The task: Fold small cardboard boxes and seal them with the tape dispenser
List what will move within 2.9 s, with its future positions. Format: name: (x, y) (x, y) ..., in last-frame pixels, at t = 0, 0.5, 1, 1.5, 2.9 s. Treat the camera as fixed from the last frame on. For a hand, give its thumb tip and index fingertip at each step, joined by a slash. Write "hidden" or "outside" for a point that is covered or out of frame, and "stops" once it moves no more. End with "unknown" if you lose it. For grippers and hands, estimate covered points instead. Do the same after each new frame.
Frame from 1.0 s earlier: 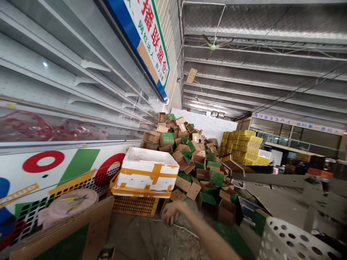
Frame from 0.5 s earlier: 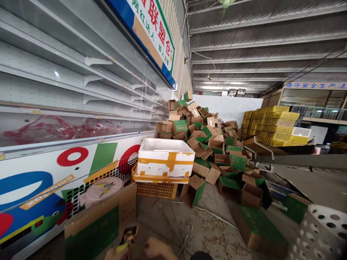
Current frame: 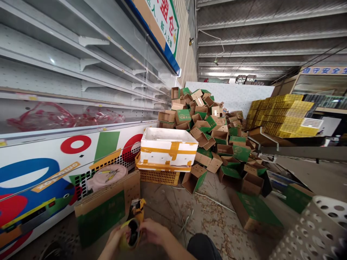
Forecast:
yellow tape dispenser: (133, 225) (140, 222) (164, 190) (164, 192) (160, 194)
small brown and green cardboard box: (107, 208) (107, 208) (112, 198) (112, 198) (112, 195)
left hand: (134, 226)/(125, 232) (133, 223)/(135, 224) (100, 207)/(96, 196) (92, 210)/(89, 197) (97, 213)/(94, 207)
right hand: (136, 232)/(136, 230) (141, 220)/(142, 216) (163, 188)/(165, 191) (162, 190)/(165, 191) (159, 193)/(162, 193)

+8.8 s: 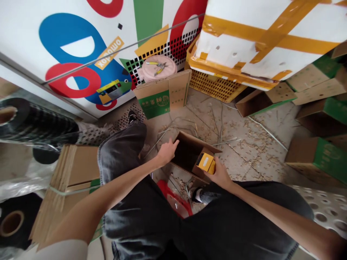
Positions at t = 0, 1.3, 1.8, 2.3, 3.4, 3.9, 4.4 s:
yellow tape dispenser: (207, 163) (212, 150) (233, 139) (211, 147) (204, 146) (203, 145) (200, 146)
small brown and green cardboard box: (192, 155) (195, 155) (198, 156) (192, 158) (196, 159) (197, 162) (190, 158)
right hand: (203, 171)/(210, 163) (206, 157)/(215, 152) (234, 136)/(232, 137) (207, 145)/(213, 145) (199, 153)/(208, 150) (198, 152)/(207, 148) (195, 155)/(201, 147)

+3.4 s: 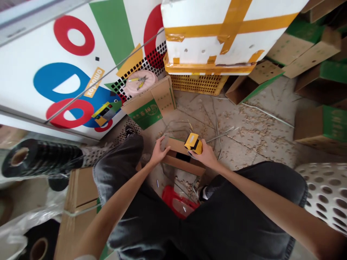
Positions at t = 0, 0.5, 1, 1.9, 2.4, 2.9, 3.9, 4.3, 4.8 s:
yellow tape dispenser: (194, 144) (192, 142) (189, 145) (180, 153) (183, 152) (183, 152) (182, 150) (182, 150) (178, 150)
small brown and green cardboard box: (183, 157) (187, 160) (182, 158) (180, 157) (175, 158) stops
left hand: (170, 145)/(166, 137) (174, 147)/(166, 149) (175, 145)/(172, 144) (173, 147)/(171, 141) (167, 145)/(169, 147) (172, 145)/(174, 146) (171, 145)/(173, 145) (171, 144)/(173, 145) (170, 135)/(166, 148)
right hand: (190, 151)/(199, 146) (188, 150)/(197, 145) (186, 154)/(191, 145) (179, 157)/(180, 147) (179, 158)/(183, 149) (179, 158)/(184, 149) (179, 157)/(183, 147) (179, 156)/(183, 147) (176, 157)/(180, 148)

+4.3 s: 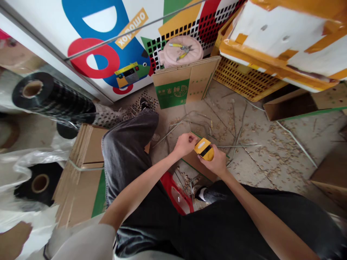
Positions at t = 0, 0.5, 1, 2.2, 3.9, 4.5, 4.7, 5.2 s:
yellow tape dispenser: (204, 149) (200, 148) (198, 145) (203, 154) stops
small brown and green cardboard box: (202, 160) (200, 158) (199, 158) (197, 155) hidden (203, 159) (203, 159) (205, 162)
left hand: (196, 140)/(198, 142) (198, 130)/(189, 142) (194, 127)/(187, 137) unknown

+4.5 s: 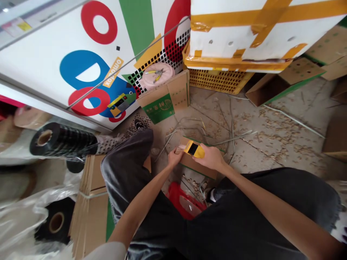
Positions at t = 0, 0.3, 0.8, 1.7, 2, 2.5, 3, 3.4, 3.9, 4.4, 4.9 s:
yellow tape dispenser: (194, 150) (195, 151) (194, 152) (192, 151) (206, 158) (204, 159) (213, 165) (245, 182) (252, 184) (236, 175) (236, 160)
left hand: (184, 151)/(180, 148) (183, 150)/(176, 145) (184, 153)/(181, 142) (186, 136)/(181, 132) (185, 135)/(180, 132) (199, 141)/(199, 141) (201, 141)/(199, 143) stops
right hand: (194, 157)/(200, 149) (194, 158)/(200, 151) (195, 158)/(200, 150) (194, 160)/(198, 151) (207, 166)/(209, 157) (207, 165)/(210, 157) (218, 172)/(219, 163) (251, 190)/(251, 180) (257, 191)/(256, 181) (220, 171)/(220, 169) (236, 169)/(243, 163)

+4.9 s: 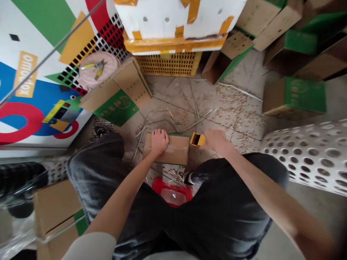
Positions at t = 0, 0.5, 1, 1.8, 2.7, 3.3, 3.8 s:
yellow tape dispenser: (198, 140) (184, 106) (187, 100) (184, 103) stops
small brown and green cardboard box: (167, 149) (166, 149) (158, 144) (145, 135) (143, 136) stops
left hand: (165, 134)/(165, 135) (187, 162)/(181, 145) unknown
right hand: (199, 148)/(204, 140) (176, 108)/(185, 106) (179, 97)/(186, 98) (176, 101)/(186, 102) (176, 103)/(186, 104) stops

